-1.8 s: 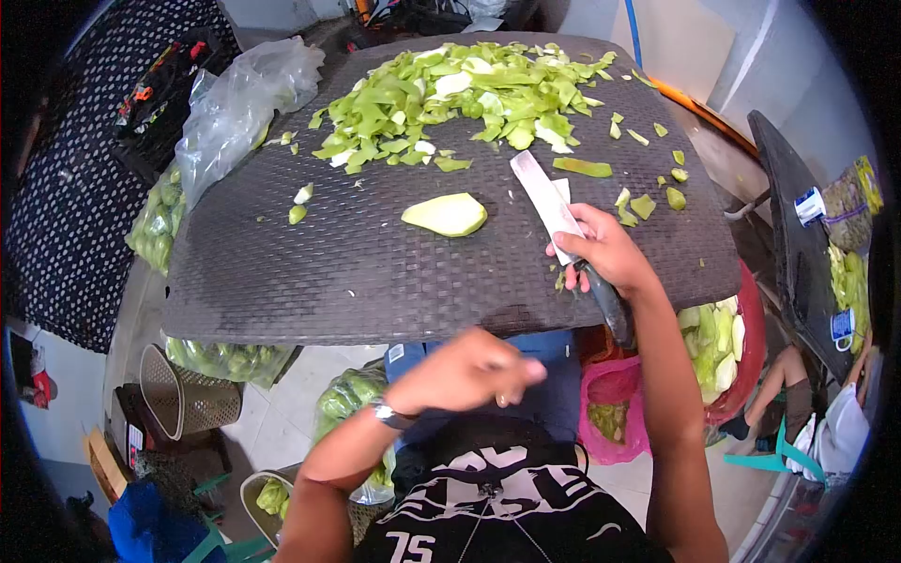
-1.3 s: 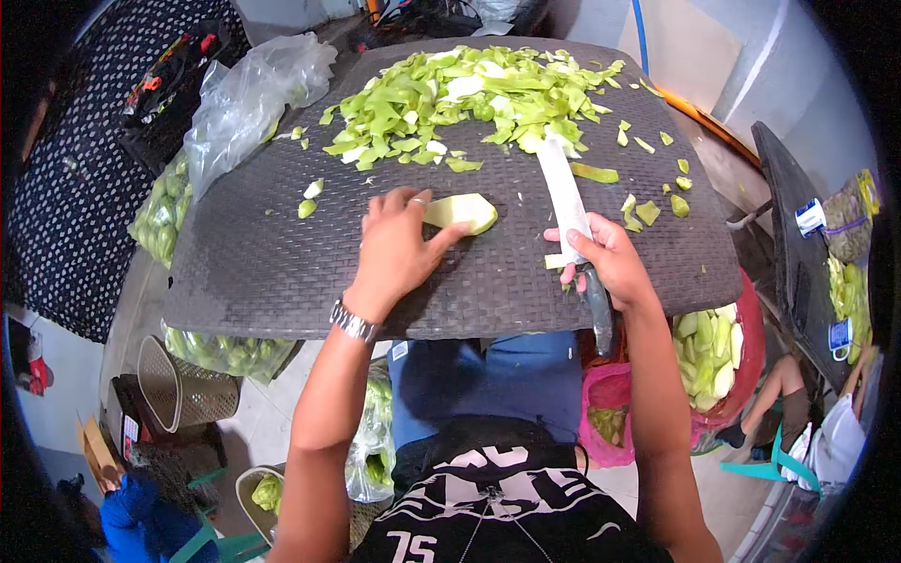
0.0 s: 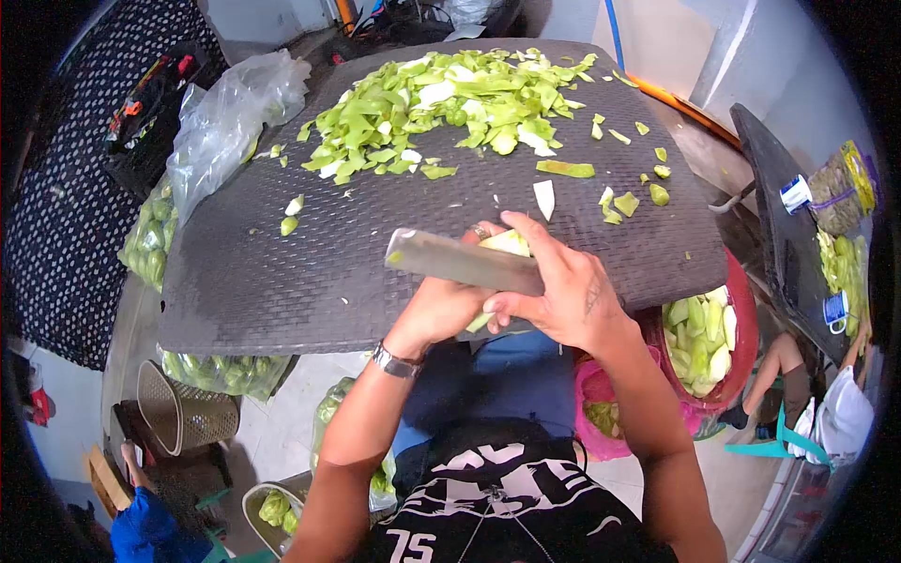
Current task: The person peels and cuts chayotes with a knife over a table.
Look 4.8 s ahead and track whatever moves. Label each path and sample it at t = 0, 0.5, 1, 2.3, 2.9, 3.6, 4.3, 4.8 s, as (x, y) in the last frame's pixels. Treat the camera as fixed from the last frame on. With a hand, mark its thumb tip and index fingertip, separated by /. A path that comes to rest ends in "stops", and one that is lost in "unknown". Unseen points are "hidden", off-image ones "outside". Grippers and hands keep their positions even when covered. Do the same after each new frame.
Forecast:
large knife with black handle: (500, 270) (454, 227) (490, 222) (509, 362) (507, 355) (505, 348) (480, 346) (475, 351)
peeled chayote half: (504, 248) (468, 301) (447, 298) (427, 268) (443, 279) (442, 279) (416, 266) (414, 272)
left hand: (510, 283)/(506, 239) (488, 316)/(472, 294) (457, 312)/(448, 282) (381, 240)/(421, 216) (410, 243)/(461, 238) (410, 242)/(456, 237) (373, 233)/(410, 224) (360, 238)/(405, 232)
right hand: (487, 307)/(516, 216) (466, 255)/(495, 235) (480, 220)/(489, 252) (517, 396)/(519, 326) (506, 384)/(508, 316) (512, 379)/(506, 313) (533, 391)/(486, 349) (526, 396)/(480, 355)

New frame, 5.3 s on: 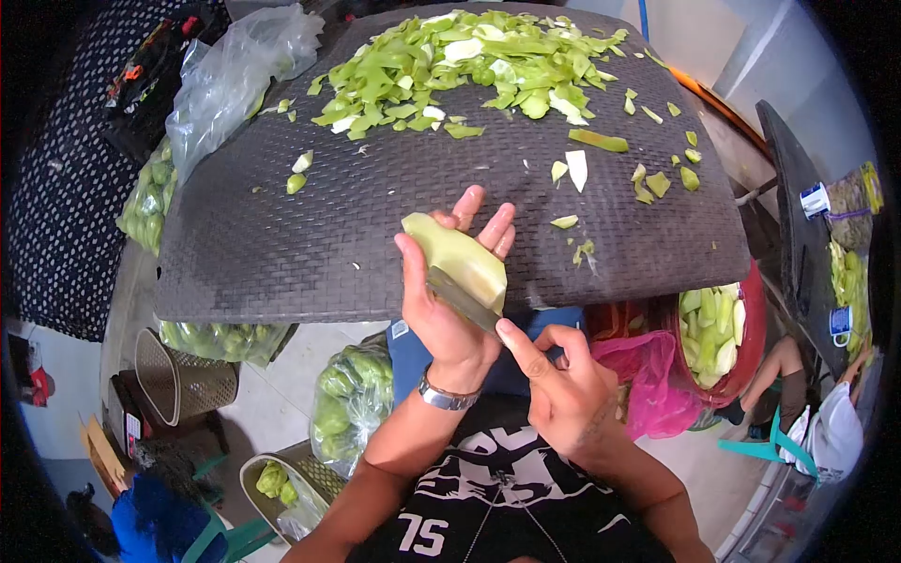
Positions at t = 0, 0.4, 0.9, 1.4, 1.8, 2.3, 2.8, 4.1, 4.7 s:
large knife with black handle: (490, 321) (484, 313) (492, 327) (482, 321) (495, 307) (526, 292) (535, 324) (534, 348) (530, 330)
peeled chayote half: (459, 260) (465, 259) (434, 247) (461, 273) (483, 265) (457, 256) (449, 250) (453, 245) (468, 250)
left hand: (390, 237)/(450, 221) (403, 225)/(458, 222) (361, 222)/(419, 205) (381, 259)/(441, 234) (404, 239)/(470, 221) (406, 225)/(464, 216) (401, 213)/(464, 215) (405, 201)/(469, 211) (422, 206)/(487, 215)
right hand: (549, 373)/(506, 326) (536, 378)/(497, 323) (544, 381)/(506, 333) (535, 373)/(494, 323) (535, 370)/(503, 316) (536, 335)/(530, 273) (545, 361)/(544, 297) (551, 380)/(545, 322) (535, 354)/(528, 303)

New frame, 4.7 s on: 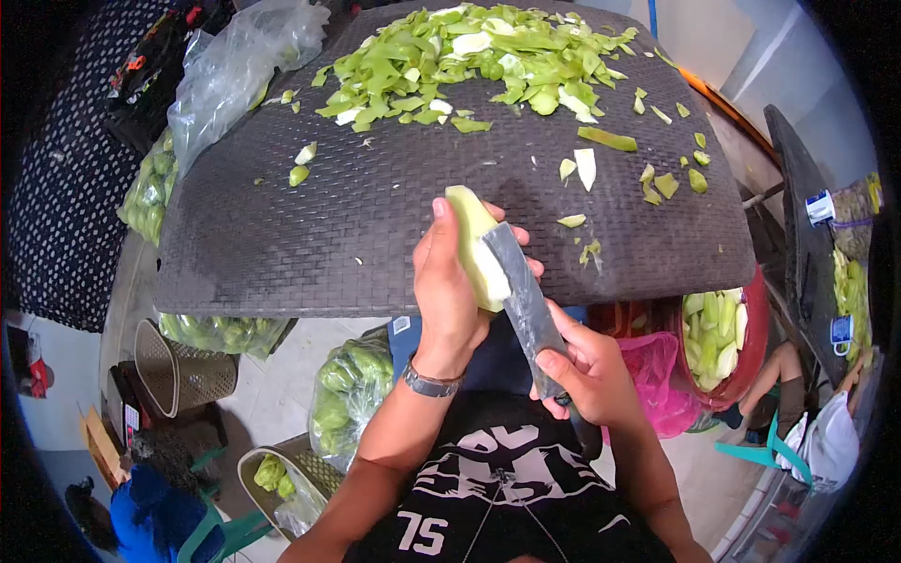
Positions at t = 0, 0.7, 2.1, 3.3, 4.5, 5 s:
large knife with black handle: (535, 331) (526, 158) (557, 182) (556, 181) (555, 176) (552, 173)
peeled chayote half: (474, 248) (474, 191) hidden hidden hidden hidden
white chayote core sliver: (490, 270) (497, 182) (510, 174) stops
left hand: (428, 201)/(495, 212) (442, 163)/(473, 164) (378, 336)/(391, 350) (391, 449)/(392, 444) (396, 427)/(392, 432) (390, 443)/(385, 444)
right hand: (540, 355)/(533, 303) (504, 191)/(542, 140) (528, 158)/(538, 162) stops

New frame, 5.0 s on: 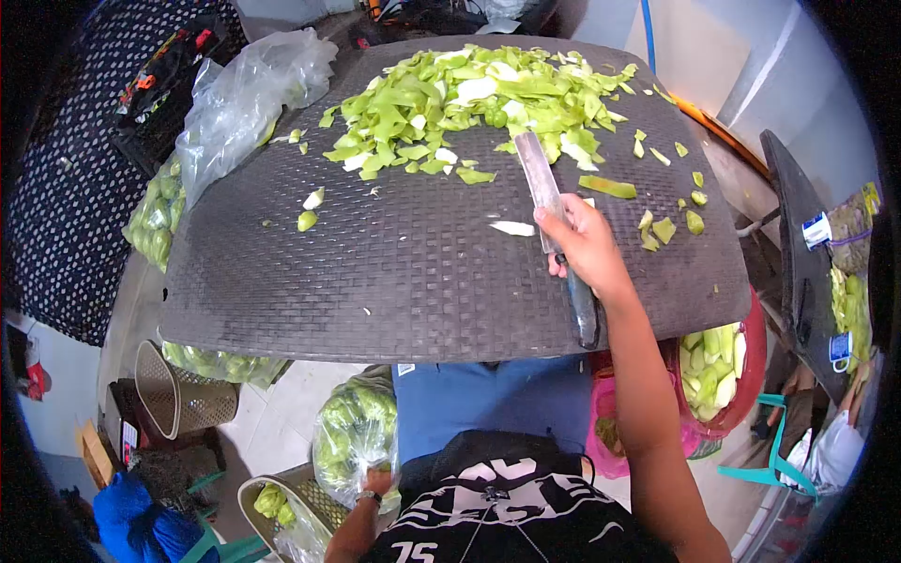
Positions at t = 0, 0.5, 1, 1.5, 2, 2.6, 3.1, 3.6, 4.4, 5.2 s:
large knife with black handle: (553, 228) (559, 228) (635, 210) (620, 374) (575, 302) (590, 114) (527, 144) (516, 165) (512, 140) (556, 164)
whole green chayote: hidden (378, 482) (366, 492) (313, 431) (383, 251) (478, 139) (478, 161) (497, 148) (519, 181) (459, 155)
left hand: (392, 476)/(386, 477) (383, 464)/(391, 468) (358, 488)/(369, 488) (282, 452)/(309, 401) (338, 293)/(401, 230) (487, 161)/(494, 127) (497, 214)/(489, 143) (505, 209)/(488, 139) (522, 217)/(507, 150) (445, 135)/(470, 131)
right hand: (538, 211)/(542, 216) (545, 208)/(544, 214) (641, 231)/(633, 227) (620, 371)/(617, 384) (568, 296)/(574, 313) (588, 133)/(596, 139) (509, 184)/(527, 110) (508, 199)/(525, 104) (519, 159)/(534, 137) (558, 130)/(557, 143)

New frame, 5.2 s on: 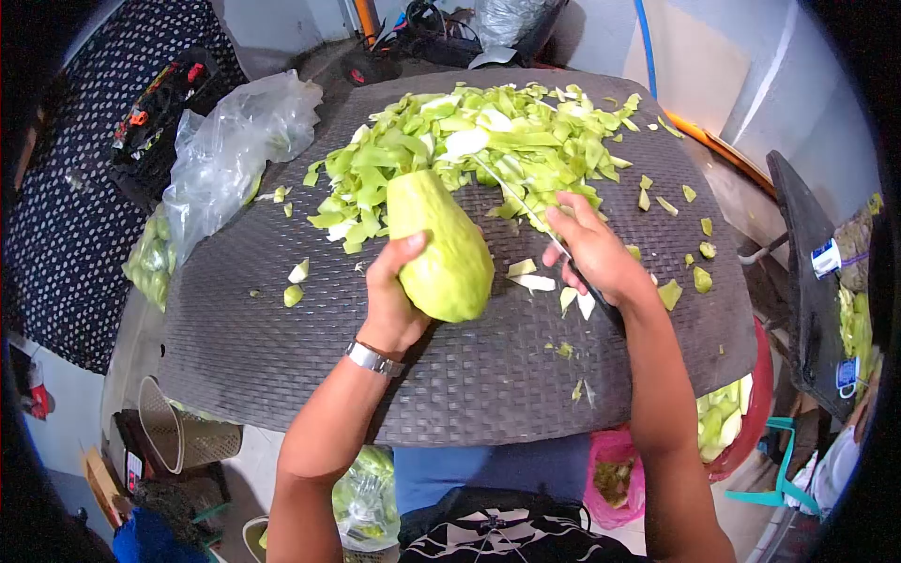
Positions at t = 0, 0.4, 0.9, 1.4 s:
large knife with black handle: (552, 236) (536, 231) (555, 226) (486, 289)
whole green chayote: (439, 246) (430, 238) (454, 228) (460, 250)
left hand: (421, 231)/(454, 211) (383, 200)/(416, 191) (435, 239)/(422, 199) (480, 271)/(455, 201)
right hand: (554, 201)/(554, 208) (531, 221)/(517, 235) (530, 219)/(528, 245) (471, 330)/(519, 185)

